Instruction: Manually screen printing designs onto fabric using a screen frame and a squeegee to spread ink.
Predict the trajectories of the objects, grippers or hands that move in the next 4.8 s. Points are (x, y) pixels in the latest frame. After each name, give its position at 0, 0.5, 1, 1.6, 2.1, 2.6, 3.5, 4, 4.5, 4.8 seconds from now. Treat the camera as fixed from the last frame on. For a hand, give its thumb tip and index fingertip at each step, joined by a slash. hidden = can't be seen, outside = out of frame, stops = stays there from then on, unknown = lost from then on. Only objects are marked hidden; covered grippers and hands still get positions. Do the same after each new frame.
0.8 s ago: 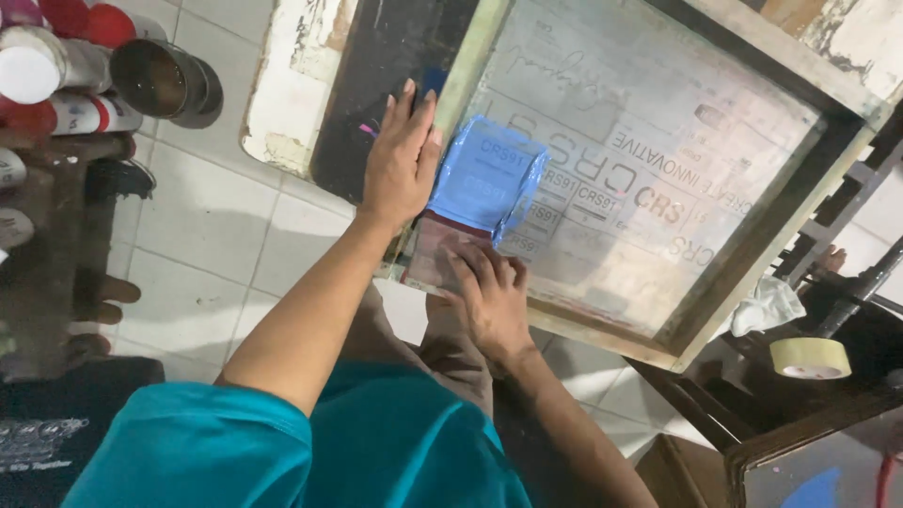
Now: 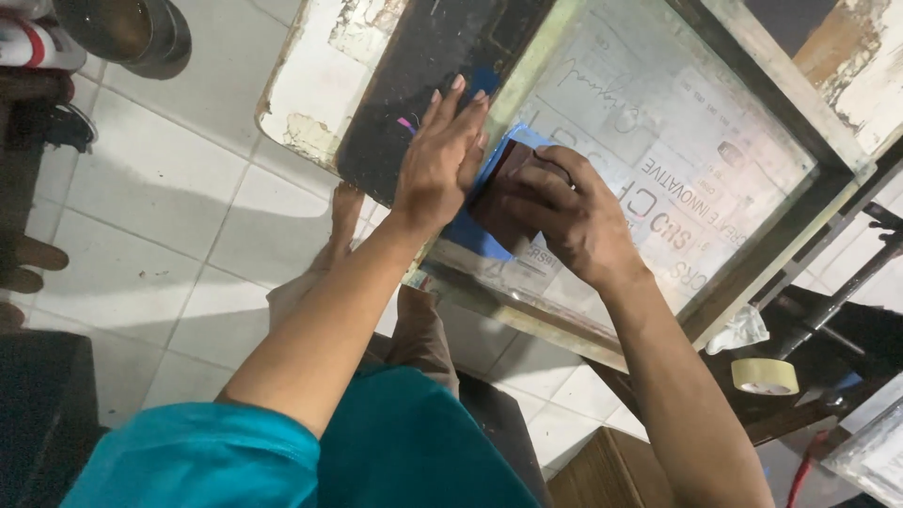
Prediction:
wooden screen printing frame: (652, 167) (655, 163) (659, 177) (667, 170) (670, 173) (674, 180) (801, 345) outside (867, 248) (902, 22)
small reddish-brown squeegee: (508, 195) (501, 213) (541, 153) (522, 188) (530, 173) outside stops
left hand: (483, 135)/(488, 98) (481, 133)/(489, 97) (479, 135)/(490, 95) (480, 138)/(487, 95) (490, 132)/(492, 93) (499, 144)/(489, 96) (648, 267)/(667, 210) (757, 256)/(833, 194) (773, 100)/(806, 36) outside
right hand: (527, 204)/(511, 199) (513, 217)/(502, 212) (573, 157)/(568, 165) (546, 195)/(547, 186) (556, 179)/(553, 180) (578, 290)/(632, 265) (811, 477)/(798, 499) unknown

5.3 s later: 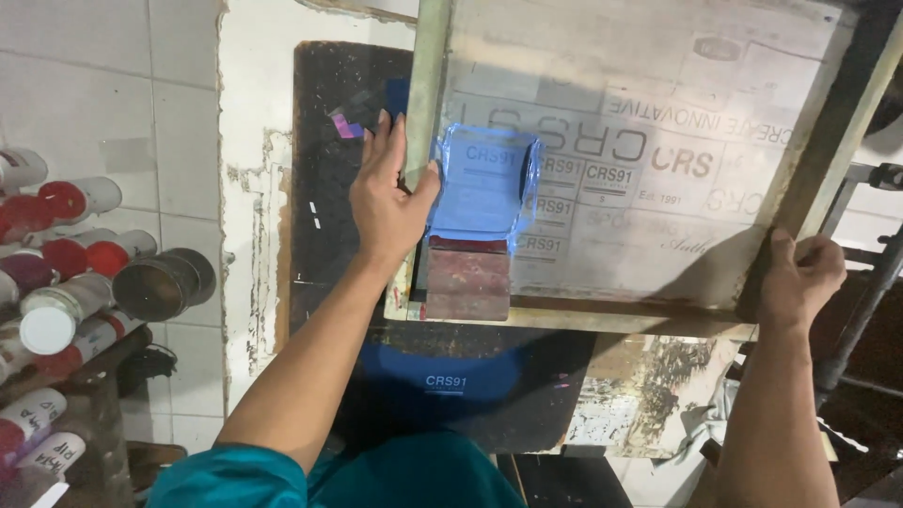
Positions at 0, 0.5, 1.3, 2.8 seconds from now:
wooden screen printing frame: (628, 144) (625, 138) (623, 139) (598, 128)
small reddish-brown squeegee: (467, 279) (467, 279) (467, 279) (492, 116)
left hand: (430, 166)/(398, 119) (434, 158)/(401, 110) (433, 158)/(400, 108) (422, 142)/(400, 105)
right hand: (782, 232)/(797, 253) (788, 224)/(798, 250) (779, 223)/(792, 257) (504, 126)/(511, 110)

